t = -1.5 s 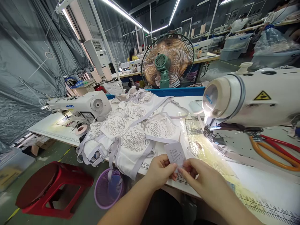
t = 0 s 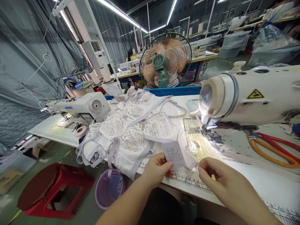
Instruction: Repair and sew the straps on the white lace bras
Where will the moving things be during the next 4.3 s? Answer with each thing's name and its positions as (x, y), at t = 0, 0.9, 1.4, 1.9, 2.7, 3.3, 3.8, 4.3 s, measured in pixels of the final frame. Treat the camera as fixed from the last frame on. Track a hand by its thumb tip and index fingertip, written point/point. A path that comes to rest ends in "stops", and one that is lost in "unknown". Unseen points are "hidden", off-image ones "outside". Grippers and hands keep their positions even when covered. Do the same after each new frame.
left hand: (176, 162)/(176, 161) (178, 161)/(174, 161) (175, 157)/(172, 159) (174, 157)/(172, 158) (175, 157)/(172, 159) (173, 156)/(171, 153) (169, 154)/(168, 152) (170, 155)/(169, 154)
right hand: (196, 170)/(201, 176) (193, 168)/(193, 176) (184, 165)/(181, 166) (193, 162)/(195, 169) (187, 164)/(187, 171) (214, 154)/(207, 159) (180, 155)/(176, 151) (181, 159)/(185, 172)

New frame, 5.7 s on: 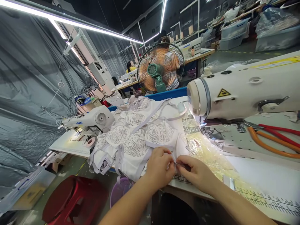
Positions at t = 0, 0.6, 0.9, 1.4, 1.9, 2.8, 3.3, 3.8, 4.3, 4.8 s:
white lace bra with lilac trim: (163, 138) (162, 139) (162, 140) (161, 142) (163, 143) (166, 143) (165, 145) stops
small flat metal blade: (229, 182) (229, 182) (229, 182) (229, 182) (229, 182) (240, 194) (200, 178) (183, 158) (185, 161) (189, 161)
left hand: (171, 163)/(173, 164) (160, 156)/(162, 158) (160, 158)/(160, 159) (167, 182)/(175, 181) (178, 172)/(188, 172) (194, 198)/(199, 173) (186, 189)/(184, 163) (187, 184)/(186, 164) (189, 184)/(188, 163) (186, 183)/(189, 165)
right hand: (178, 165)/(182, 171) (177, 169)/(183, 175) (175, 162)/(175, 167) (213, 168)/(211, 168) (244, 210)/(230, 194) (238, 195)/(234, 197) (200, 177)/(198, 180) (183, 158)/(183, 157) (189, 164)/(187, 162) (193, 163)/(189, 162)

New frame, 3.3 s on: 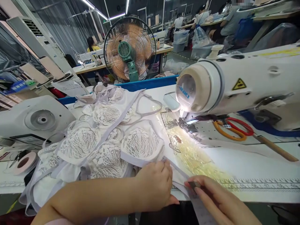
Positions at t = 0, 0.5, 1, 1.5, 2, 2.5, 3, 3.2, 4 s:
small flat metal blade: (194, 186) (167, 159) (170, 163) (176, 163) (174, 165) (186, 173) (181, 170) (182, 171) (189, 175)
left hand: (181, 205)/(171, 168) (178, 195)/(172, 167) (180, 194)/(174, 166) (179, 195)/(177, 169) (182, 199)/(177, 170) (181, 198)/(180, 171) (184, 203)/(181, 173) (187, 216)/(187, 177) (184, 213)/(187, 178)
right hand: (197, 188)/(193, 191) (170, 161)/(167, 158) (176, 167)/(172, 164) (183, 168)/(176, 166) (180, 171)/(176, 168) (200, 182)/(188, 179) (190, 177)/(182, 171) (192, 177)/(182, 169) (205, 185)/(188, 173)

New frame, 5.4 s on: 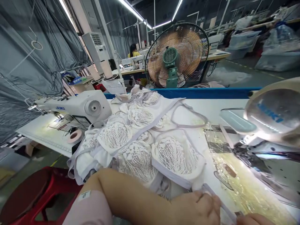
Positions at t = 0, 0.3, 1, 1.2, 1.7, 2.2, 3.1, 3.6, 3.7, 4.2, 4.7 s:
white lace bra with lilac trim: (181, 161) (181, 162) (181, 162) (181, 162) (182, 162) (180, 161) (184, 160) (195, 167) (195, 169) (189, 171) (213, 190)
small flat metal blade: hidden hidden hidden (229, 202) hidden hidden (266, 193) outside outside outside outside
left hand: outside outside outside outside outside outside (242, 222)/(237, 221) outside/(246, 206) outside/(248, 208) outside outside

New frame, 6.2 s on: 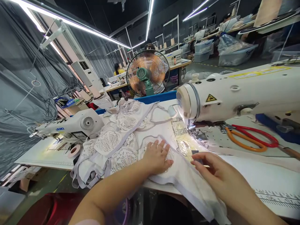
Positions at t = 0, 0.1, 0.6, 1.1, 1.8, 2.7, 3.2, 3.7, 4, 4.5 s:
white lace bra with lilac trim: (166, 166) (164, 169) (159, 165) stops
small flat metal blade: (195, 153) (180, 153) (174, 150) (160, 140) (160, 140) (161, 141) (165, 142) stops
left hand: (173, 162)/(168, 146) (175, 166)/(169, 149) (164, 159)/(162, 144) (166, 158)/(162, 145) (166, 158)/(162, 147) (167, 160)/(163, 148) (167, 158)/(162, 148) stops
right hand: (192, 161)/(190, 160) (181, 159)/(179, 159) (174, 152)/(175, 146) (162, 140)/(164, 145) (165, 144)/(165, 147) (167, 143)/(166, 147) (169, 144)/(170, 148) (171, 146)/(171, 151) (168, 143)/(170, 148) (168, 144)/(169, 150)

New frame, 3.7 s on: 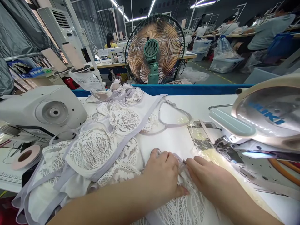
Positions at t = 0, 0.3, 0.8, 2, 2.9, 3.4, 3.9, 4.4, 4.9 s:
white lace bra with lilac trim: (180, 200) (180, 201) (180, 202) (181, 201) (181, 205) (181, 205) (181, 205) (181, 205) (183, 213)
small flat metal blade: (185, 162) (185, 159) (183, 160) (187, 165) (197, 176) (185, 163) (200, 174) (208, 186) (200, 177)
left hand: (195, 192)/(177, 163) (195, 193)/(177, 161) (195, 191)/(177, 162) (194, 205)/(191, 171) (196, 203)/(190, 172) (195, 203)/(191, 170) (196, 202)/(190, 172) (196, 201)/(189, 171) outside/(212, 191)
right hand: (197, 168)/(198, 178) (194, 164)/(197, 173) (194, 165)/(195, 176) (196, 171)/(197, 180) (212, 185)/(211, 195) (195, 169)/(194, 175) (214, 182)/(208, 187) (222, 195)/(221, 206) (215, 187)/(207, 187)

